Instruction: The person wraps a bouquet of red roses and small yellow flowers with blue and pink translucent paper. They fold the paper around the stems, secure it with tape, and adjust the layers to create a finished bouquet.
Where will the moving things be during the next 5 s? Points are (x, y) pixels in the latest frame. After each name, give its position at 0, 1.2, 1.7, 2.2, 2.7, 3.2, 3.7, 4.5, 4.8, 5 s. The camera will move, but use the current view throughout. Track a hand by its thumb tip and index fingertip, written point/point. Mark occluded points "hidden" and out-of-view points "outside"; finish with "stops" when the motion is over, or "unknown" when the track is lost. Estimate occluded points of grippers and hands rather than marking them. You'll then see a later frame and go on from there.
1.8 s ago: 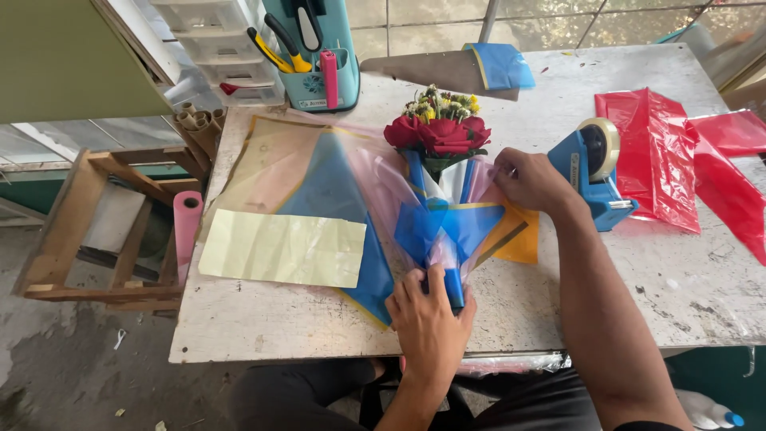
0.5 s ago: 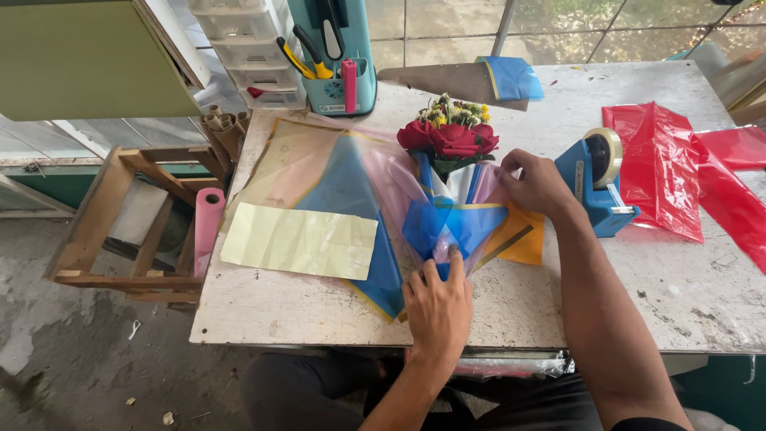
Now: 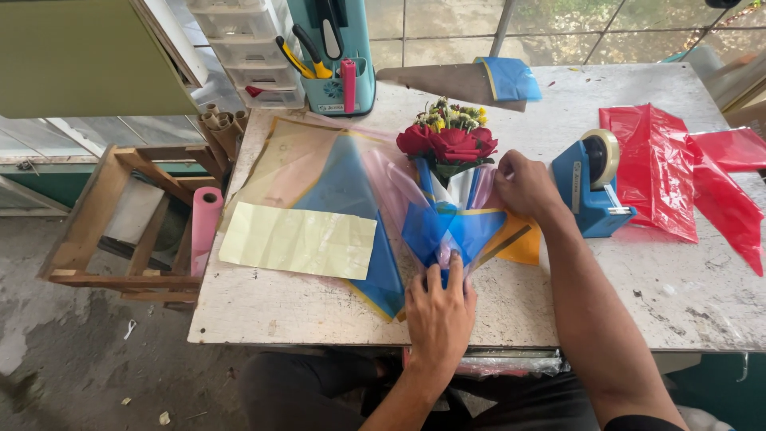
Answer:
bouquet of red roses and yellow flowers in blue wrap: (450, 195) (444, 199) (454, 197) (458, 196) (462, 210) (469, 219) (469, 219) (468, 213) (474, 206) (477, 200)
pink translucent wrapping sheet: (421, 213) (422, 210) (434, 201) (437, 210) (431, 229) (429, 233) (427, 232) (425, 232) (424, 238) (419, 246)
small folded blue wrapping piece: (446, 279) (444, 293) (464, 294) (469, 299) (470, 319) (470, 333) (470, 333) (467, 319) (476, 312) (490, 304)
left hand: (466, 283)/(453, 254) (380, 186)/(353, 160) (392, 176)/(358, 144) (415, 200)/(399, 194) (421, 244)/(418, 248) (424, 280)/(404, 247) (442, 295)/(410, 252) (439, 298)/(421, 257) (438, 305)/(432, 285) (430, 318)/(424, 303)
right hand: (497, 173)/(501, 172) (502, 166)/(519, 159) (499, 159)/(508, 144) (489, 187)/(499, 204) (506, 191)/(505, 205) (545, 236)/(567, 220) (498, 300)/(540, 259) (457, 304)/(498, 277) (471, 287)/(503, 268) (483, 277)/(510, 261)

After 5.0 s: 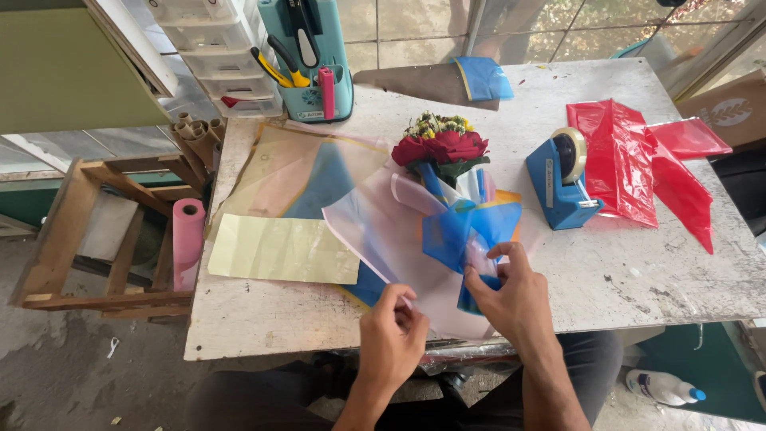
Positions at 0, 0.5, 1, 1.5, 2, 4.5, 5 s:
pink translucent wrapping sheet: (405, 245) (294, 246) (216, 241) (253, 291) (250, 279) (296, 237) (296, 237)
gold-edged translucent wrapping sheet: (284, 182) (284, 182) (284, 182) (284, 182) (284, 182) (379, 282) (321, 332)
small folded blue wrapping piece: (475, 297) (471, 307) (578, 275) stops
left hand: (419, 314)/(413, 301) (212, 317)/(218, 306) (166, 331)/(137, 312) (177, 342)/(155, 310) (200, 311)/(157, 299) unknown
right hand: (467, 272)/(491, 255) (452, 296)/(488, 260) (561, 265)/(599, 250) (344, 363)/(332, 310) (354, 267)/(370, 230) (471, 312)/(474, 271) (484, 305)/(505, 260)

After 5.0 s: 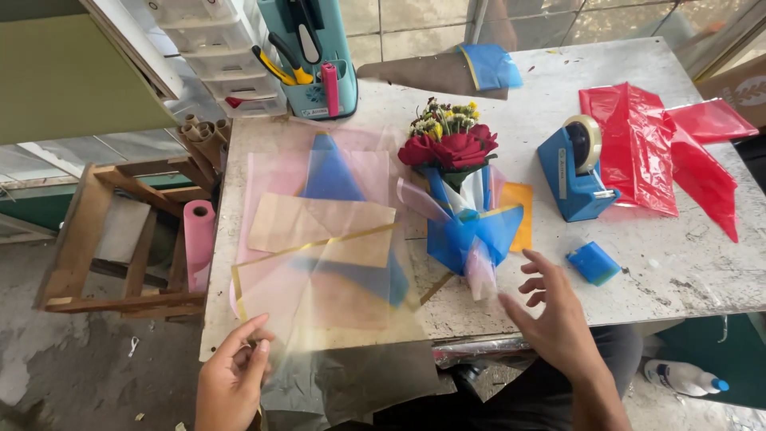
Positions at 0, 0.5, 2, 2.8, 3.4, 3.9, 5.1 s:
gold-edged translucent wrapping sheet: (335, 329) (369, 325) (466, 263) (462, 253) (458, 250) (457, 251) (440, 263)
left hand: (267, 344)/(268, 319) (286, 343)/(289, 319) (397, 253)/(387, 226) (403, 282)/(377, 245) (395, 296)/(385, 276) (398, 299)/(377, 268) (351, 254)/(323, 223)
right hand: (500, 300)/(520, 253) (458, 280)/(516, 219) (445, 267)/(496, 221) (445, 265)/(496, 220) (496, 288)/(540, 248) (514, 283)/(547, 265) (495, 348)/(487, 303)

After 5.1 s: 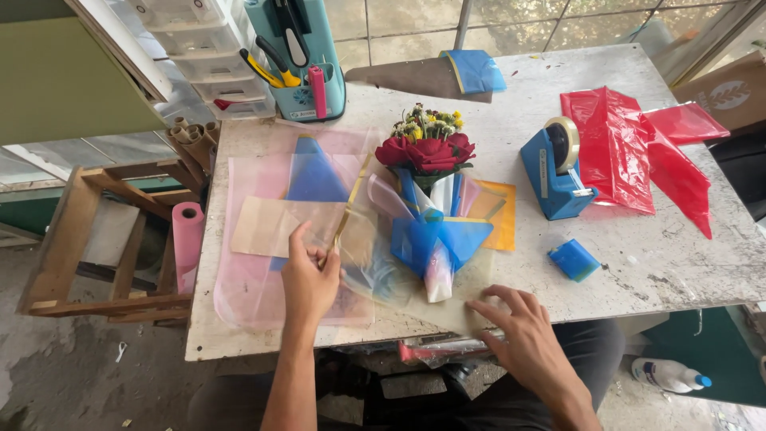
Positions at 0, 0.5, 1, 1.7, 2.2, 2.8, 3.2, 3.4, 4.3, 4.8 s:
gold-edged translucent wrapping sheet: (425, 263) (431, 271) (423, 283) (441, 273) (446, 264) (444, 254) (441, 254) (441, 255) (447, 261) (447, 261)
left hand: (335, 254)/(308, 223) (337, 246)/(331, 219) (332, 239)/(323, 213) (383, 215)/(365, 201) (369, 202)/(357, 183) (371, 205)/(366, 195) (369, 203)/(364, 192) (371, 200)/(363, 189) (401, 230)/(396, 221) (389, 214)/(378, 219)
right hand: (477, 346)/(469, 301) (494, 350)/(483, 342) (508, 258)/(509, 241) (517, 224)/(525, 228) (513, 207)/(524, 205) (489, 175)/(489, 156) (491, 176)/(484, 160) (481, 172)/(478, 157) (456, 212)/(458, 215) (454, 211)/(456, 211)

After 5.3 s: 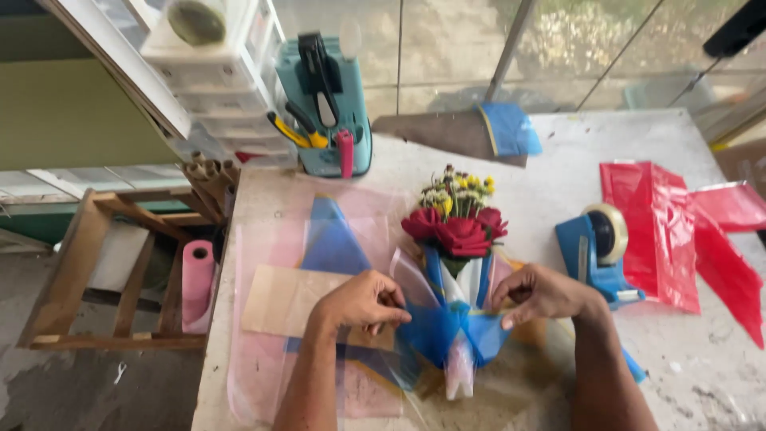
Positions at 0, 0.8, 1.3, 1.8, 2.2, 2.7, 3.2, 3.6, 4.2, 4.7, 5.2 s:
gold-edged translucent wrapping sheet: (469, 353) (469, 353) (469, 353) (469, 353) (468, 349) (460, 347) (450, 343) (454, 340) stops
left hand: (407, 318)/(400, 314) (399, 321)/(393, 309) (398, 312)/(387, 306) (382, 277)/(376, 269) (386, 291)/(374, 284) (379, 269)/(369, 271) (372, 257)/(356, 259) (374, 264)/(358, 257) (394, 277)/(383, 258) (394, 285)/(400, 273) (398, 286)/(411, 272)
right hand: (504, 323)/(495, 309) (506, 324)/(505, 313) (507, 311)/(511, 308) (516, 285)/(512, 270) (514, 283)/(534, 279) (517, 289)/(540, 304) (521, 291)/(528, 280) (525, 279)/(529, 270) (483, 260)/(500, 248) (463, 269)/(482, 259) (464, 274)/(463, 268)

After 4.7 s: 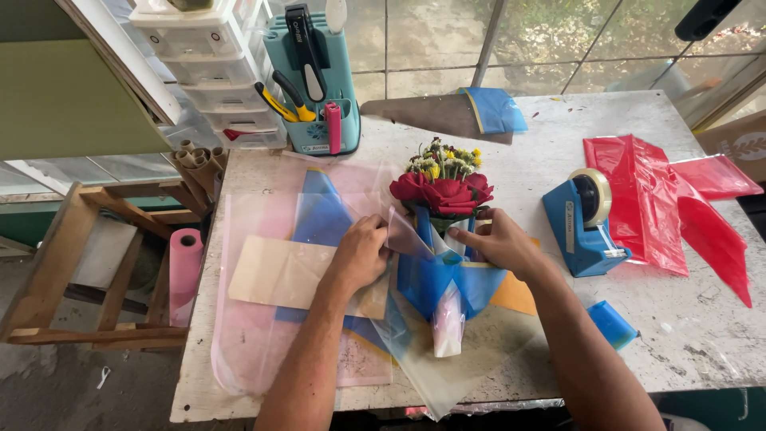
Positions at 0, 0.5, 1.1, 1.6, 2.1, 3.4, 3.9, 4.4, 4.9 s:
gold-edged translucent wrapping sheet: (448, 309) (446, 305) (444, 270) (446, 267) (441, 266) (437, 268) stops
left hand: (386, 250)/(392, 238) (390, 249)/(403, 235) (373, 222)/(379, 193) (369, 223)/(368, 197) (368, 214)/(349, 194) (356, 231)/(351, 237) (368, 220)/(351, 206) (397, 257)/(403, 242) (371, 221)/(373, 192)
right hand: (452, 231)/(470, 225) (453, 236)/(453, 233) (459, 246)/(456, 228) (445, 249)/(448, 223) (482, 223)/(487, 206) (498, 247)/(520, 224) (503, 225)/(520, 216) (457, 236)/(458, 233) (466, 227)/(468, 205)

